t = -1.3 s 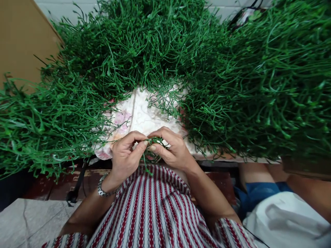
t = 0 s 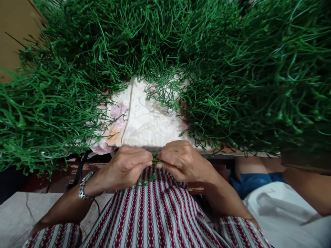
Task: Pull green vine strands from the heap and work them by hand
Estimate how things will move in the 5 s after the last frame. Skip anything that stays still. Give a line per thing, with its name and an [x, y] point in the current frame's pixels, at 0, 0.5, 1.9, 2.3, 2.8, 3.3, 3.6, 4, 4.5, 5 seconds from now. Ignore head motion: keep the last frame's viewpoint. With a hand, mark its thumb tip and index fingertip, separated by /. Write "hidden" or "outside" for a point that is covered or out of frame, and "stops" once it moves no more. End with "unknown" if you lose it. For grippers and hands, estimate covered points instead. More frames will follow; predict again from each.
small bunch of green vine strands: [154, 163] [150, 146] [146, 141] [147, 142] [150, 141] [154, 141] [155, 142] [154, 146] [160, 190] [135, 182]
left hand: [146, 158]/[146, 167] [150, 139]/[148, 143] [144, 113]/[139, 119] [148, 113]/[143, 118] [148, 115]/[145, 120] [148, 140]/[147, 138] [148, 142]/[147, 143] [150, 148]/[148, 150] [144, 181]/[138, 195] [134, 183]/[133, 201]
right hand: [158, 165]/[165, 165] [175, 143]/[171, 137] [144, 142]/[144, 133] [141, 151]/[142, 135] [145, 146]/[144, 130] [148, 144]/[149, 139] [153, 143]/[153, 142] [154, 149]/[153, 150] [167, 187]/[171, 192] [184, 180]/[188, 190]

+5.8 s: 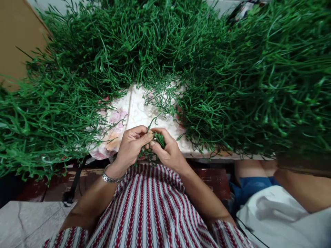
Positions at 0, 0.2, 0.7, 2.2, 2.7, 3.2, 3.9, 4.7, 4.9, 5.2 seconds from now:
small bunch of green vine strands: [155, 141] [156, 140] [155, 148] [148, 142] [148, 136] [155, 132] [147, 136] [154, 135] stops
left hand: [154, 134]/[151, 136] [155, 133]/[152, 136] [156, 128]/[150, 133] [145, 108]/[139, 114] [147, 112]/[144, 116] [150, 119]/[151, 116] [144, 124]/[139, 128] [148, 139]/[148, 133] [144, 137]/[147, 136] [146, 140]/[148, 139]
right hand: [151, 142]/[150, 133] [151, 141]/[149, 141] [154, 150]/[157, 158] [153, 151]/[151, 156] [181, 130]/[176, 133] [152, 128]/[157, 135] [159, 128]/[156, 129] [151, 133]/[153, 132] [147, 137]/[149, 132] [150, 140]/[153, 141]

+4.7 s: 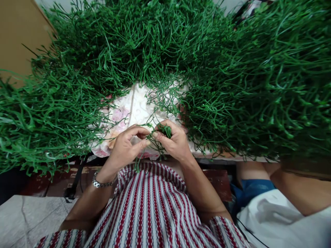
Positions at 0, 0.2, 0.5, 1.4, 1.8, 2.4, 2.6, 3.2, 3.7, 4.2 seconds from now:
small bunch of green vine strands: [157, 134] [155, 134] [156, 136] [154, 162] [145, 138] [153, 140] [154, 139] [155, 146] [158, 151] [161, 142]
left hand: [150, 138]/[150, 132] [146, 136]/[149, 136] [148, 139]/[151, 138] [134, 169]/[139, 176] [143, 136]/[143, 139] [153, 131]/[151, 132] [150, 129]/[148, 131] [154, 129]/[150, 134] [160, 130]/[154, 134] [153, 127]/[147, 130]
right hand: [153, 132]/[156, 132] [149, 136]/[151, 131] [152, 139]/[155, 140] [181, 165]/[178, 172] [182, 138]/[175, 139] [146, 141]/[148, 143] [148, 140]/[149, 142] [151, 149]/[155, 155] [158, 158]/[162, 161] [155, 145]/[157, 149]

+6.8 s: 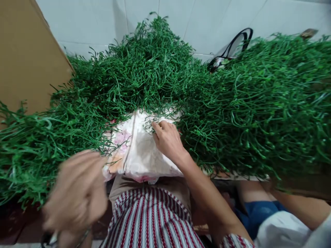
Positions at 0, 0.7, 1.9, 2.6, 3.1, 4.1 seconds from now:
branched green vine sprig: [158, 125] [149, 155] [151, 147] [155, 155] [150, 161] [154, 163]
right hand: [156, 133]/[153, 124] [163, 163]/[157, 153] [161, 148]/[160, 149] [157, 165]/[154, 164] [162, 189]/[156, 177] [161, 169]/[158, 171]

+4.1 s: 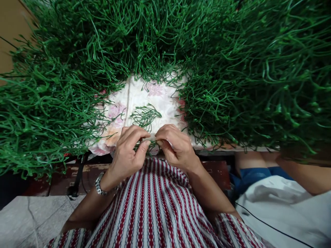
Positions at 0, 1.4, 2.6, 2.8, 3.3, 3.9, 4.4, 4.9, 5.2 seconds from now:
branched green vine sprig: [149, 134] [149, 142] [146, 143] [150, 145] [152, 153] [154, 152] [155, 148] [154, 151] [153, 158]
left hand: [148, 141]/[151, 142] [146, 152]/[145, 160] unknown
right hand: [159, 141]/[156, 144] [156, 153]/[152, 151] [187, 163]/[184, 167] [171, 145]/[166, 145] [155, 155]/[164, 161] [162, 153]/[162, 158] [155, 148]/[153, 141] [155, 150]/[155, 149] [157, 152]/[159, 153]

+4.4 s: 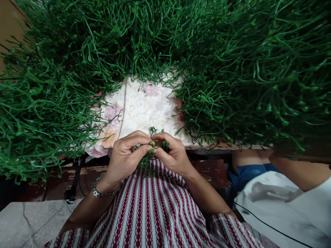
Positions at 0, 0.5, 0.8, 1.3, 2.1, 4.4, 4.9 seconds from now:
branched green vine sprig: [152, 149] [151, 152] [150, 158] [147, 169] [144, 164] [140, 157] [146, 161]
left hand: [152, 146]/[156, 146] [149, 147]/[151, 148] [149, 148]/[150, 152] [150, 162]/[142, 164] [150, 139]/[146, 143] [135, 121]/[133, 123] [141, 125]/[139, 128]
right hand: [152, 149]/[150, 141] [152, 151]/[152, 150] [154, 153]/[156, 154] [155, 166]/[158, 166] [156, 148]/[149, 145] unknown

